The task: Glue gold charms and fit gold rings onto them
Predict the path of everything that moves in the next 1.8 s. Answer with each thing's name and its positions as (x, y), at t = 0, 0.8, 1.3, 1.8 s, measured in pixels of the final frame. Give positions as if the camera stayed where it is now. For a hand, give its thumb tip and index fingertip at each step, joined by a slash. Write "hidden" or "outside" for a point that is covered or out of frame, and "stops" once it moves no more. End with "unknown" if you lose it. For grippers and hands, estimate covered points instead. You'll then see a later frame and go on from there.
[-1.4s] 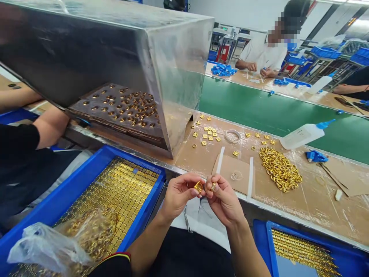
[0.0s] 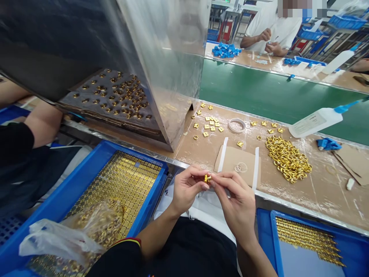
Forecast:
square gold charm: (206, 178) (202, 180) (198, 179) (195, 177)
gold ring: (210, 178) (205, 181) (202, 179) (201, 177)
left hand: (211, 187)/(209, 174) (199, 184)/(201, 178) (199, 185)/(199, 181) (196, 182)/(194, 180)
right hand: (213, 181)/(208, 180) (206, 181)/(205, 183) (205, 177)/(204, 183) (204, 177)/(201, 182)

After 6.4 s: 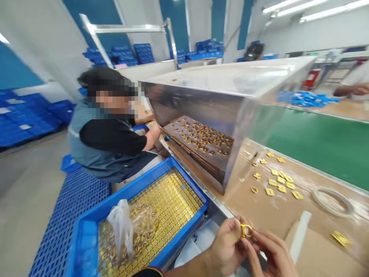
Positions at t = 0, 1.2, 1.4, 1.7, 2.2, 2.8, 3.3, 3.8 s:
square gold charm: (243, 230) (258, 242) (257, 243) (250, 232) (250, 232) (249, 234) (246, 233) (243, 235)
gold ring: (248, 230) (263, 244) (262, 246) (259, 236) (256, 234) (255, 237) (250, 235) (247, 235)
left hand: (238, 220)/(243, 234) (262, 236)/(257, 251) (260, 234)/(258, 250) (251, 215)/(254, 236) (254, 224)/(252, 236) (252, 226)/(248, 238) (246, 222)/(249, 237) (243, 224)/(245, 239)
right hand: (243, 245)/(249, 234) (262, 252)/(267, 247) (261, 252)/(266, 249) (258, 243)/(263, 235) (255, 245)/(260, 231) (255, 248)/(262, 232) (253, 245)/(252, 232) (250, 244)/(249, 239)

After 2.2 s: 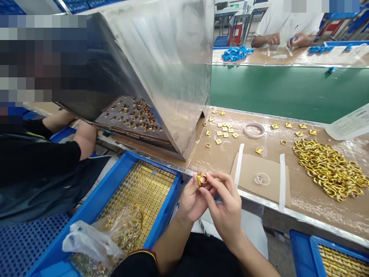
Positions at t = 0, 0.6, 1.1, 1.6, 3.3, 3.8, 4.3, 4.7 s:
square gold charm: (199, 180) (199, 182) (196, 183) (194, 186) (190, 185) (190, 189) (191, 188) (194, 182)
gold ring: (203, 179) (203, 182) (201, 182) (201, 183) (198, 182) (196, 186) (196, 186) (197, 182)
left hand: (199, 173)/(202, 182) (198, 175)/(200, 185) (193, 175)/(201, 184) (190, 178)/(198, 187) (187, 180)/(194, 186) (190, 182)/(195, 188) (191, 178)/(195, 187) (196, 172)/(196, 181)
right hand: (205, 187)/(204, 176) (206, 189)/(204, 175) (204, 188)/(200, 179) (204, 188)/(202, 185) (201, 191)/(198, 183) (203, 191)/(198, 189) stops

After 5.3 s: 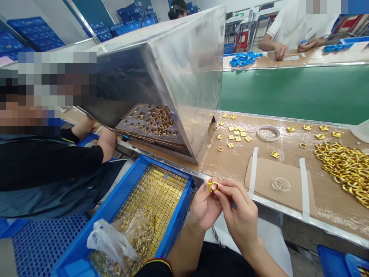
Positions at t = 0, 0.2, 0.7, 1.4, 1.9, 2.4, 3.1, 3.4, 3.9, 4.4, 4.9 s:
square gold charm: (210, 187) (210, 192) (210, 198) (214, 201) (215, 202) (213, 190) (216, 187) (218, 189) (214, 191) (214, 199) (228, 228)
gold ring: (214, 186) (214, 191) (215, 198) (219, 201) (220, 202) (218, 190) (221, 187) (222, 189) (219, 191) (219, 199) (236, 230)
left hand: (212, 177)/(212, 189) (209, 183)/(213, 195) (209, 192)/(211, 204) (216, 200)/(214, 207) (215, 197)/(215, 207) (213, 184)/(217, 196) (215, 179)/(217, 186) (216, 182)/(221, 191) (213, 183)/(218, 196) (211, 193)/(218, 204) (225, 226)/(232, 225)
right hand: (220, 191)/(216, 191) (219, 194)/(216, 193) (217, 202)/(217, 198) (222, 200)/(218, 199) (223, 200)/(221, 202) (223, 196)/(219, 194) (225, 192)/(221, 190) (225, 194)/(222, 193) (221, 194)/(221, 192) (218, 206)/(221, 193) (229, 238)/(235, 222)

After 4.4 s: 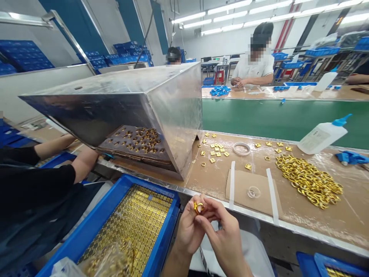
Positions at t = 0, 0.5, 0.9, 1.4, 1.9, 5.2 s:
square gold charm: (195, 207) (206, 232) (217, 236) (217, 220) (218, 218) outside
gold ring: (200, 207) (213, 233) (221, 241) (220, 228) (222, 224) outside
left hand: (192, 201)/(199, 213) (202, 226)/(210, 228) (205, 232)/(217, 220) (223, 236)/(219, 213) (225, 233)/(220, 212) unknown
right hand: (199, 214)/(202, 201) (207, 239)/(211, 222) (218, 240)/(221, 227) (224, 231)/(221, 218) (224, 225)/(222, 214) outside

